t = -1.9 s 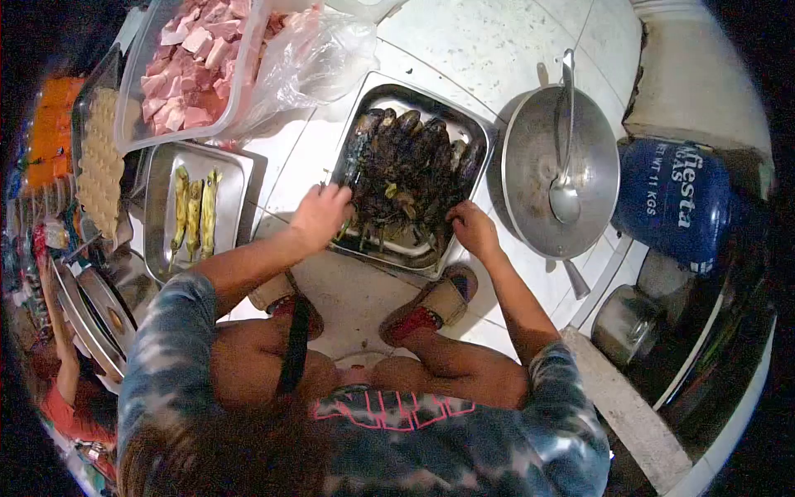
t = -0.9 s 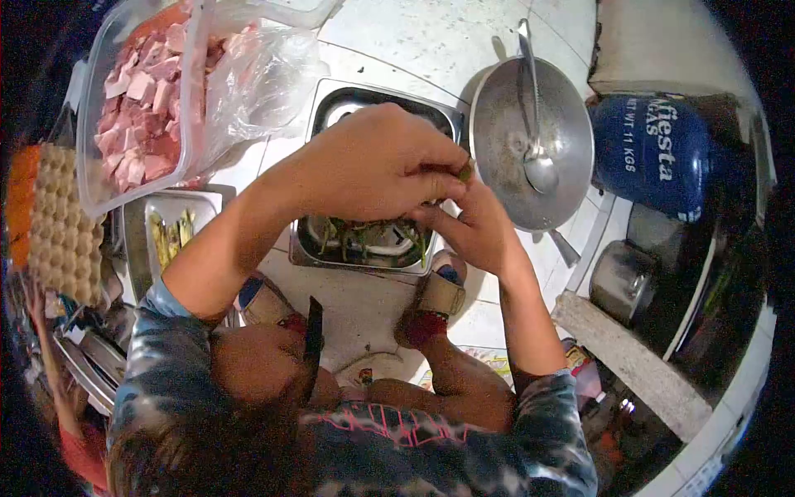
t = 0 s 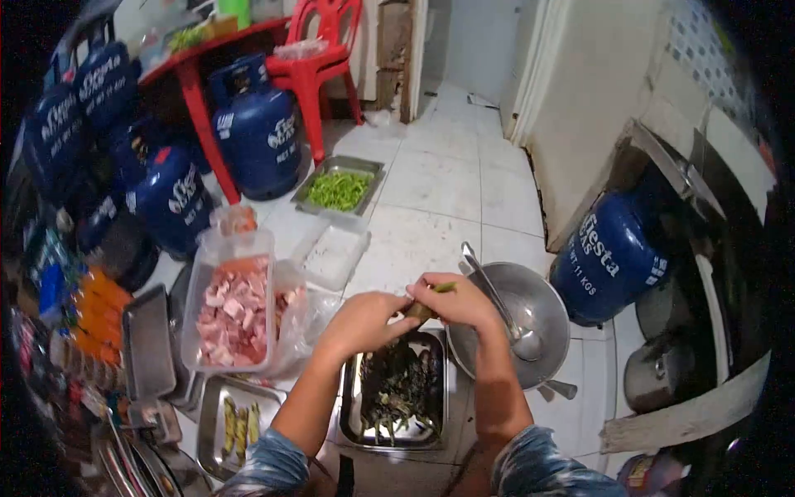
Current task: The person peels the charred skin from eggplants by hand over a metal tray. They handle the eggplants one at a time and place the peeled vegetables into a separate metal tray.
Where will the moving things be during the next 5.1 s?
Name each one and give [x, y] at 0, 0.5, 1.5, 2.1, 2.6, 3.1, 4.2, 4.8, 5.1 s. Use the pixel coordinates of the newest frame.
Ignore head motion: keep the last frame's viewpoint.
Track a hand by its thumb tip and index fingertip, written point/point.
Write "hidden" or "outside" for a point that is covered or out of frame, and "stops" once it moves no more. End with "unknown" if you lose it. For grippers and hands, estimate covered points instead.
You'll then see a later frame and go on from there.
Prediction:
charred eggplant with green stem: [416, 314] [435, 320] [425, 320] [430, 313] [421, 309] [424, 312] [412, 308] [445, 298] [441, 304]
left hand: [414, 323]/[406, 311] [429, 322]/[425, 312] [418, 320]/[415, 311] [420, 315]/[419, 304] [414, 319]/[406, 317] [417, 316]/[416, 305] [392, 288]/[389, 284] [373, 337]/[371, 334] [388, 341]/[389, 339]
right hand: [412, 289]/[417, 302] [435, 275]/[441, 298] [419, 279]/[430, 287] [424, 275]/[432, 288] [411, 278]/[422, 291] [415, 278]/[424, 291] [415, 290]/[423, 268] [458, 275]/[458, 244] [448, 284]/[445, 258]

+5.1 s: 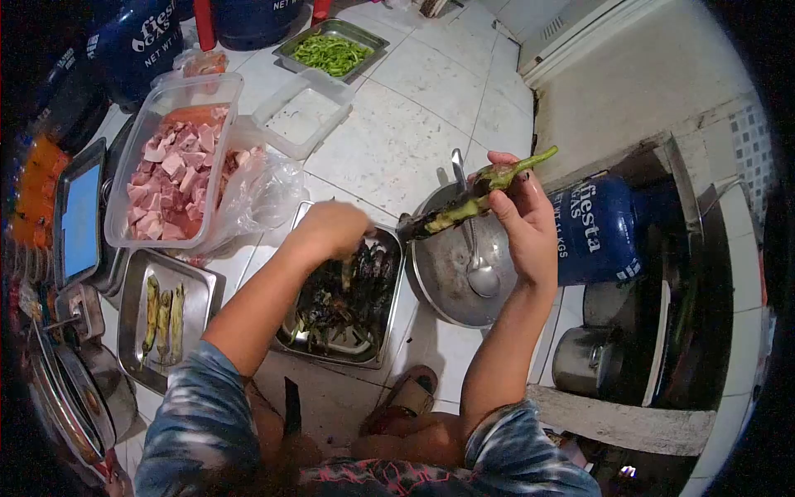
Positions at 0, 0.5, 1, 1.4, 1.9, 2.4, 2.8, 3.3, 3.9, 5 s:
charred eggplant with green stem: [457, 211] [429, 196] [426, 204] [433, 189] [441, 193] [436, 190] [439, 201] [439, 223] [453, 223] [451, 240]
left hand: [361, 237]/[362, 234] [428, 186]/[423, 166] [425, 190]/[419, 170] [425, 192]/[414, 182] [434, 187]/[430, 172] [423, 184]/[416, 175] [438, 187]/[436, 179] [438, 197]/[432, 189] [441, 218]/[433, 210] [367, 246]/[361, 235]
right hand: [491, 192]/[491, 157] [444, 189]/[450, 159] [444, 178]/[453, 155] [437, 182]/[444, 157] [465, 179]/[472, 148] [449, 171]/[456, 149] [453, 173]/[459, 158] [459, 189]/[463, 165] [449, 204]/[454, 182] [505, 243]/[515, 189]

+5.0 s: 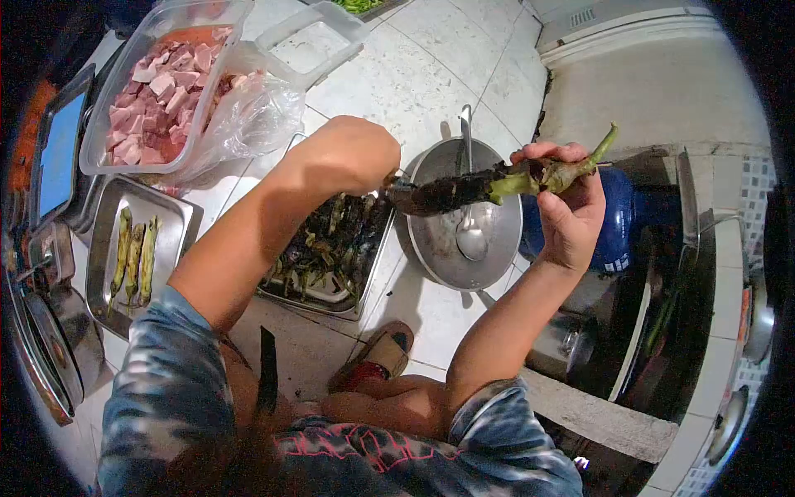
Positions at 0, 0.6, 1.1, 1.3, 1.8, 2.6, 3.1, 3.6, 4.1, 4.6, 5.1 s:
charred eggplant with green stem: [482, 188] [484, 157] [485, 149] [497, 155] [489, 136] [458, 166] [479, 155] [490, 152] [496, 157] [503, 166] [478, 173]
left hand: [373, 183]/[366, 171] [477, 169]/[474, 143] [467, 147]/[458, 134] [479, 151]/[470, 138] [483, 141]/[462, 131] [429, 128]/[417, 122] [467, 162]/[465, 137] [467, 159]/[466, 138] [475, 160]/[475, 138] [486, 172]/[478, 153] [403, 145]/[418, 141]
right hand: [543, 202]/[560, 149] [506, 180]/[520, 135] [495, 167]/[509, 126] [513, 170]/[524, 127] [487, 132]/[497, 112] [516, 162]/[521, 130] [516, 162]/[525, 127] [507, 152]/[515, 120] [529, 160]/[524, 119] [510, 178]/[506, 139] [539, 155]/[530, 125]

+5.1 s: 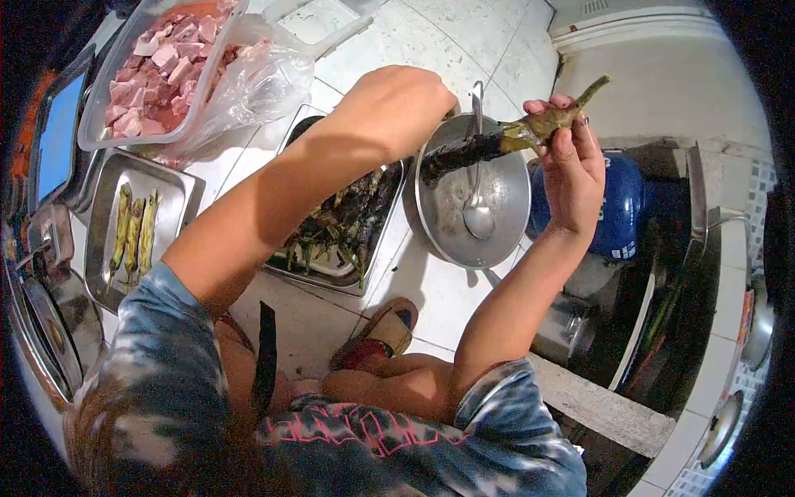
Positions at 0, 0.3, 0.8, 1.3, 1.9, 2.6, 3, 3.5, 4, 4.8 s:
charred eggplant with green stem: [497, 143] [489, 146] [476, 148] [459, 147] [452, 147] [438, 148] [455, 132] [459, 122] [446, 156] [478, 155]
left hand: [419, 110]/[435, 108] [424, 139]/[422, 132] [407, 141]/[411, 140] [387, 161]/[394, 152] [363, 170]/[359, 165] [441, 134]/[425, 124] [445, 128]/[432, 117] [452, 122]/[436, 122] [459, 130]/[444, 148] [406, 148]/[413, 144]
right hand: [561, 128]/[552, 98] [541, 128]/[539, 103] [522, 127]/[525, 107] [504, 124]/[504, 104] [493, 126]/[492, 108] [459, 117]/[463, 100] [460, 114]/[463, 96] [461, 112]/[463, 95] [489, 133]/[485, 110] [525, 128]/[534, 108]

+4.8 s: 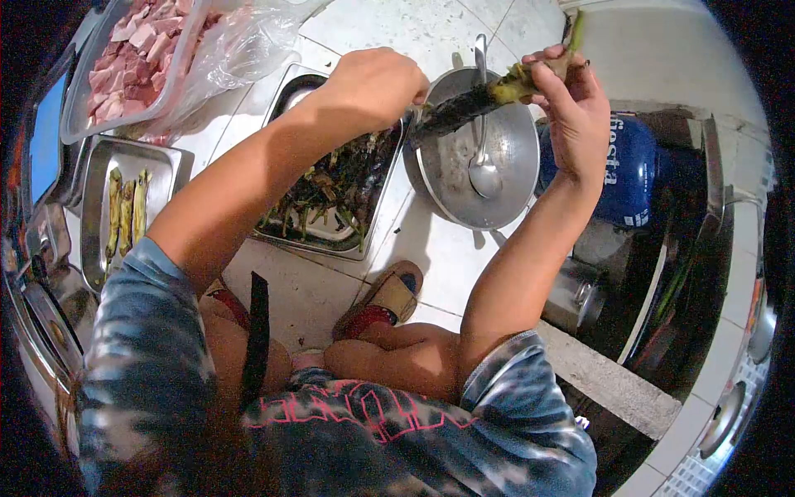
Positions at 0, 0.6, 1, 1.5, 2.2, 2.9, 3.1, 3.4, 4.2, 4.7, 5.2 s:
charred eggplant with green stem: [482, 99] [506, 64] [506, 59] [499, 80] [541, 104] [517, 96] [513, 97] [518, 93] [526, 86] [515, 67] [511, 72]
left hand: [400, 96]/[408, 92] [504, 93]/[496, 56] [506, 80]/[492, 46] [501, 62]/[487, 50] [479, 57]/[478, 47] [387, 100]/[362, 88] [387, 109]/[366, 102] [369, 105]/[365, 104] [497, 64]/[514, 71] [480, 36]/[509, 38] [510, 47]/[503, 52]
right hand: [536, 68]/[546, 50] [582, 28]/[584, 36] [588, 31]/[583, 37] [585, 35]/[582, 45] [635, 122]/[649, 67] [618, 104]/[623, 55] [611, 98]/[618, 50] [606, 97]/[612, 50] [604, 64]/[597, 31] [613, 44]/[597, 11] [611, 46]/[595, 13]

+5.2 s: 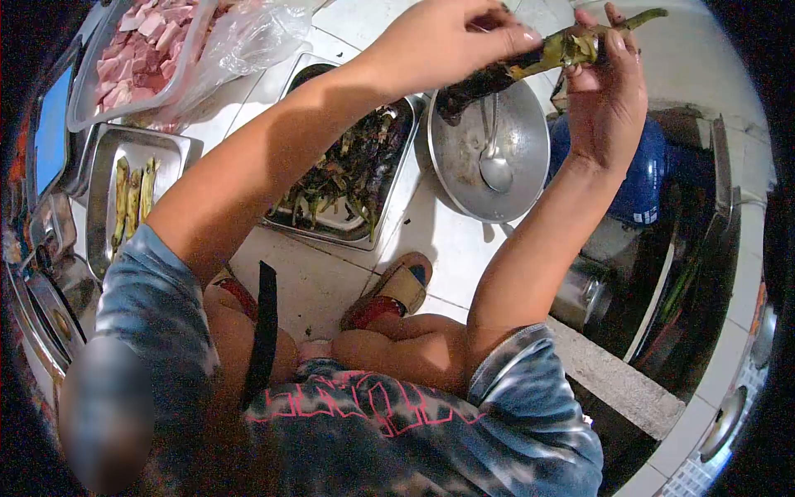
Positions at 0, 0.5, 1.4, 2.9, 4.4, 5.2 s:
charred eggplant with green stem: [528, 61] [521, 49] [542, 78] [564, 85] [584, 54] [585, 44]
left hand: [527, 35]/[519, 41] [530, 38]/[537, 47] [523, 32]/[529, 37] [553, 127]/[561, 63] [504, 56]/[513, 45] [557, 83]/[535, 35]
right hand: [625, 38]/[609, 7] [634, 36]/[617, 1] [655, 86]/[635, 24] [689, 105]/[677, 42] [699, 69]/[693, 51] [702, 65]/[684, 49]

